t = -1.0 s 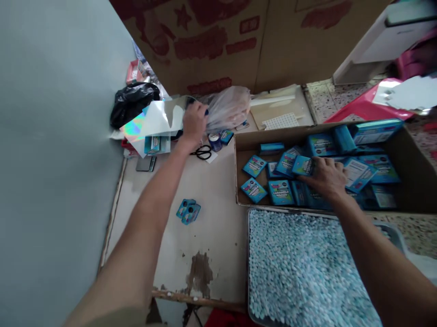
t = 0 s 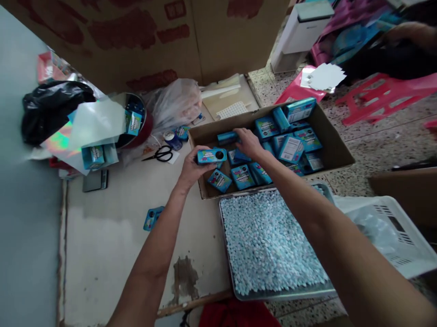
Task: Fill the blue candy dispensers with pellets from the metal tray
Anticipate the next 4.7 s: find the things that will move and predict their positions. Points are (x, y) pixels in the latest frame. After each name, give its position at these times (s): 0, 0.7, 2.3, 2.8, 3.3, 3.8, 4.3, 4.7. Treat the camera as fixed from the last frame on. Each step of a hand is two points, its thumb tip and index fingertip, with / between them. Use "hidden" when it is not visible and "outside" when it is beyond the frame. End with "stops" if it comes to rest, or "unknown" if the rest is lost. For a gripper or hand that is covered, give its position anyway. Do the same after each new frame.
blue candy dispenser: (212, 156) (220, 173) (223, 219) (260, 224) (274, 228) (290, 238) (294, 238) (293, 230)
blue candy dispenser: (227, 137) (242, 157) (229, 228) (259, 235) (272, 238) (288, 251) (291, 249) (290, 240)
left hand: (217, 168)/(208, 154) (228, 187)/(216, 170) (242, 231)/(226, 221) (273, 249)/(255, 224) (270, 245)/(273, 225) (293, 258)/(291, 232) (297, 257)/(297, 232) (306, 254)/(295, 226)
right hand: (237, 144)/(232, 134) (245, 142)/(251, 151) (313, 241)/(308, 234) (305, 207)/(302, 197) (311, 221)/(298, 216) (394, 258)/(343, 249) (418, 275)/(365, 265) (378, 273)/(334, 268)

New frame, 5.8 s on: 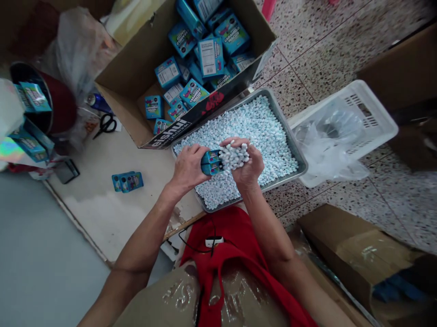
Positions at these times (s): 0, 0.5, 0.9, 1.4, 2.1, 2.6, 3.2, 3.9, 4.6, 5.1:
blue candy dispenser: (212, 158) (217, 153) (214, 151) (191, 158) (206, 159) (218, 157) (195, 162) (192, 167) (180, 172) (138, 167)
blue candy dispenser: (213, 168) (221, 165) (219, 161) (197, 168) (210, 169) (222, 167) (201, 172) (195, 177) (184, 184) (146, 168)
left hand: (209, 173)/(210, 154) (226, 169)/(218, 148) (223, 166)/(217, 148) (207, 177)/(191, 155) (211, 176)/(205, 156) (225, 170)/(215, 152) (210, 182)/(197, 158) (199, 182)/(189, 165) (188, 192)/(179, 169) (155, 169)/(139, 169)
right hand: (248, 146)/(231, 150) (262, 134)/(242, 139) (250, 145)/(229, 148) (217, 171)/(224, 155) (241, 145)/(232, 146) (260, 143)/(245, 148) (234, 143)/(232, 140) (223, 141)/(225, 147) (218, 156)/(222, 157) (152, 106)/(158, 108)

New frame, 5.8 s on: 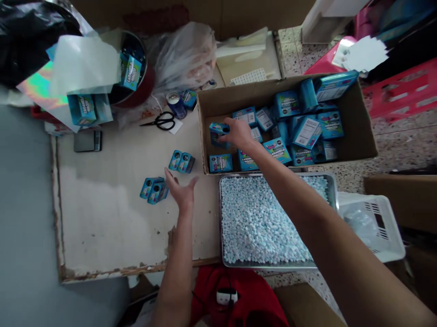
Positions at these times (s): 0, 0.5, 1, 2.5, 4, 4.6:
blue candy dispenser: (219, 132) (206, 158) (205, 161) (240, 201) (292, 214) (283, 219)
blue candy dispenser: (247, 160) (246, 157) (266, 163) (241, 216) (294, 229) (285, 232)
left hand: (195, 173)/(168, 165) (216, 165)/(202, 153) (216, 172)/(202, 162) (254, 231)/(239, 204) (293, 237)/(291, 206) (283, 234)/(288, 215)
right hand: (218, 140)/(220, 129) (243, 160)/(242, 149) (261, 173)/(260, 154) (277, 186)/(264, 177) (328, 202)/(309, 200) (391, 239)/(344, 227)

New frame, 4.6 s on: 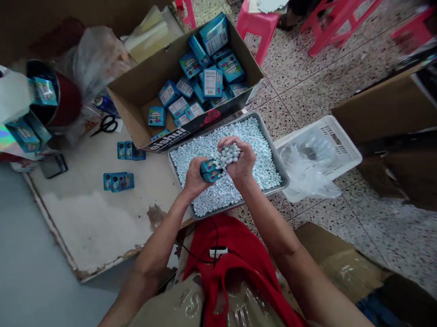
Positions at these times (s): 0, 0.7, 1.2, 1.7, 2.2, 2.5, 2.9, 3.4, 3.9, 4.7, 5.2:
blue candy dispenser: (209, 166) (207, 159) (198, 161) (198, 162) (210, 162) (212, 159) (200, 160) (201, 163) (215, 166) (194, 166) (198, 166)
blue candy dispenser: (212, 175) (210, 168) (202, 170) (201, 171) (213, 172) (215, 170) (203, 170) (204, 172) (217, 177) (196, 178) (201, 176)
left hand: (214, 177)/(208, 161) (216, 174)/(207, 157) (202, 178)/(194, 160) (198, 176)/(196, 159) (218, 178)/(211, 159) (217, 175)/(210, 156) (208, 178)/(199, 158) (204, 179)/(199, 161) (217, 177)/(214, 160) (203, 188)/(197, 164) (197, 181)/(197, 165)
right hand: (238, 140)/(222, 148) (235, 149)/(220, 159) (241, 147)/(245, 146) (230, 148)/(226, 151) (232, 150)/(217, 156) (249, 157)/(228, 156) (225, 176)/(234, 163) (233, 157)/(235, 154) (251, 155)/(233, 157) (211, 150)/(215, 148) (225, 153)/(216, 158)

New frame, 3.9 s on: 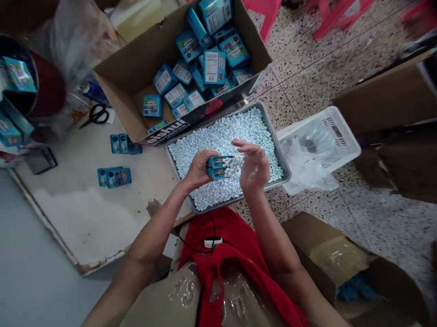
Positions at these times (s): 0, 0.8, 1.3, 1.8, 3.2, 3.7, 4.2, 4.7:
blue candy dispenser: (217, 162) (195, 162) (199, 161) (210, 156) (135, 168) (120, 156) stops
blue candy dispenser: (218, 173) (197, 174) (201, 172) (212, 168) (144, 171) (134, 154) stops
blue candy dispenser: (152, 105) (152, 105) (152, 105) (152, 105) (152, 105) (151, 115) (173, 92) (194, 124)
blue candy dispenser: (156, 127) (156, 127) (156, 127) (156, 127) (156, 127) (156, 127) (151, 125) (142, 121)
left hand: (219, 173)/(215, 155) (205, 184)/(198, 159) (198, 177)/(198, 160) (218, 177)/(209, 153) (152, 174)/(135, 168) (134, 165)/(110, 169) unknown
right hand: (259, 150)/(239, 153) (211, 144)/(216, 142) (229, 148)/(219, 154) (257, 149)/(245, 153) (198, 136)/(202, 133) (148, 124)/(144, 108) (159, 89)/(164, 79) (192, 122)/(193, 116)

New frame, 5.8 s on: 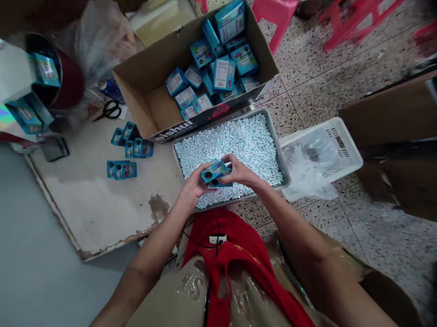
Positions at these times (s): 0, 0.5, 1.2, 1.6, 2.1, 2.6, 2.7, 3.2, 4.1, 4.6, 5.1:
blue candy dispenser: (215, 171) (210, 169) (216, 159) (213, 165) (161, 164) (194, 160) (200, 157) (228, 150) (212, 159) (209, 152) (201, 159)
blue candy dispenser: (220, 182) (218, 178) (216, 171) (212, 178) (174, 173) (204, 168) (210, 167) (232, 160) (213, 168) (212, 162) (204, 168)
right hand: (219, 181)/(221, 163) (220, 177)/(207, 162) (206, 166)/(217, 160) (202, 169)/(218, 167) (201, 149)/(202, 150) (210, 150)/(210, 150) (215, 148)/(214, 149) (247, 138)/(238, 141) (242, 141)/(229, 152) (260, 158)/(255, 157) (244, 157)/(250, 154)

